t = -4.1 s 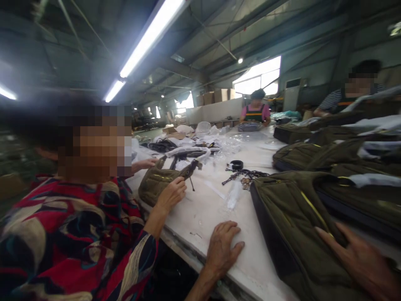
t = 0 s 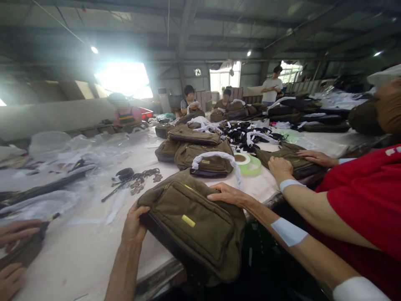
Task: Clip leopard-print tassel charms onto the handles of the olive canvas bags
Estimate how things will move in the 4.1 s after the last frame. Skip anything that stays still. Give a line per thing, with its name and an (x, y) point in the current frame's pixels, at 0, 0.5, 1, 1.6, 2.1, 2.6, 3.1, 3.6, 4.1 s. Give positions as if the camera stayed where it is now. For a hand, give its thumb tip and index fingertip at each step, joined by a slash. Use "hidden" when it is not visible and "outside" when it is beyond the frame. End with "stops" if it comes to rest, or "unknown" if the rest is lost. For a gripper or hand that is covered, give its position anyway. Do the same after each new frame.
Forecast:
olive canvas bag: (193, 224) (192, 215) (186, 213) (176, 212) (166, 221) (197, 209) (186, 197) (180, 191) (166, 189)
left hand: (152, 205)/(150, 193) (142, 212)/(138, 198) (163, 212)/(162, 202) (153, 194)/(143, 163) unknown
right hand: (208, 196)/(201, 196) (207, 190)/(202, 190) (213, 188)/(207, 184) (220, 209)/(214, 190) (243, 210)/(225, 191) (237, 196)/(228, 185) (230, 187)/(228, 181) (232, 179)/(235, 164) (210, 232)/(204, 231)

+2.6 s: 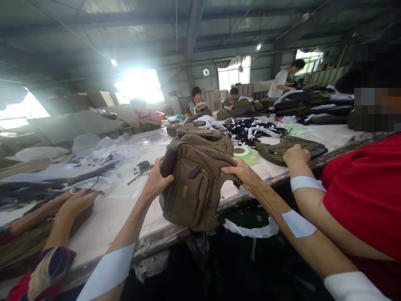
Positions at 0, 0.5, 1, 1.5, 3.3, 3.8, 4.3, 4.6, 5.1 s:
olive canvas bag: (195, 182) (190, 175) (186, 172) (175, 170) hidden (185, 143) (199, 129) stops
left hand: (173, 175)/(169, 158) (169, 162)/(169, 146) (171, 153)/(172, 138) (164, 146)/(162, 141) unknown
right hand: (220, 169)/(217, 163) (219, 165)/(219, 162) (222, 162)/(226, 151) (207, 203)/(204, 203) unknown

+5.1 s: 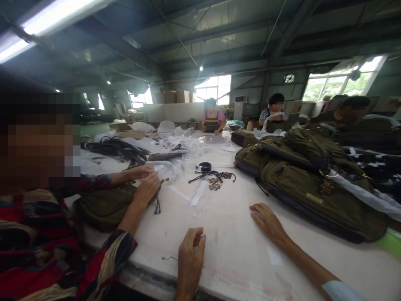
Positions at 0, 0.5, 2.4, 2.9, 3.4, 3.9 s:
right hand: (254, 214)/(250, 210) (254, 214)/(251, 211) (256, 211)/(252, 210) (255, 211)/(253, 211) (255, 214)/(251, 214) (211, 163)/(210, 166)

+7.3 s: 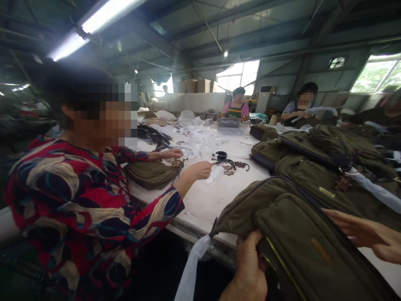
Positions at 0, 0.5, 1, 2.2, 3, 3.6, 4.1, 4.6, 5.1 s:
olive canvas bag: (301, 242) (291, 253) (342, 214) (282, 245) (260, 237) (255, 249) (255, 234) (248, 236) (253, 256)
left hand: (259, 230)/(252, 222) (251, 263)/(248, 250) unknown

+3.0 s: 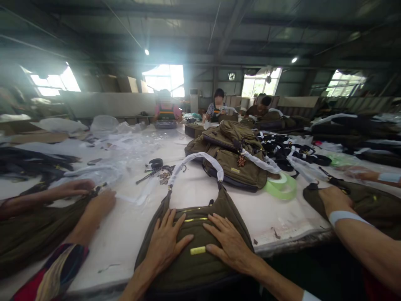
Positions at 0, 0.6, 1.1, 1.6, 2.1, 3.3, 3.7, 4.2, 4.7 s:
olive canvas bag: (195, 241) (189, 261) (190, 242) (187, 247) (193, 265) (189, 240) stops
leopard-print tassel charm: hidden hidden hidden hidden hidden hidden (203, 189) (236, 201) (221, 205)
left hand: (189, 237)/(185, 217) (207, 218)/(204, 203) (228, 199)/(229, 195) (226, 197)/(228, 197) (222, 207)/(219, 197) (193, 206)/(194, 199) (192, 184)/(198, 185) (224, 184)/(230, 185) (224, 193)/(226, 193)
right hand: (210, 248)/(204, 227) (224, 215)/(222, 207) (220, 180)/(227, 186) (220, 188)/(220, 191) (216, 187)/(218, 189) unknown

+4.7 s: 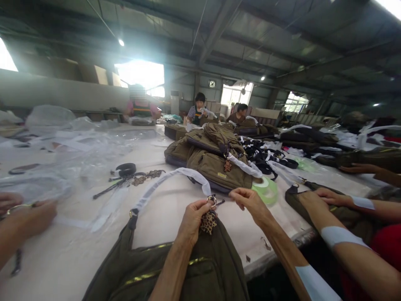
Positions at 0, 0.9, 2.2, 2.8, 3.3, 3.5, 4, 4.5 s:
leopard-print tassel charm: (210, 217) (210, 217) (210, 218) (211, 218) (213, 221) (214, 223) (217, 224) (219, 223)
left hand: (214, 203)/(215, 203) (213, 206)/(213, 201) (211, 206)/(210, 203) (213, 204)/(213, 203) (217, 208)/(215, 197) stops
right hand: (229, 194)/(228, 198) (214, 199)/(213, 202) (213, 208)/(213, 212) (214, 199)/(211, 199) (215, 200)/(212, 202) (215, 202)/(213, 205) (218, 201)/(214, 203) (217, 199)/(213, 202)

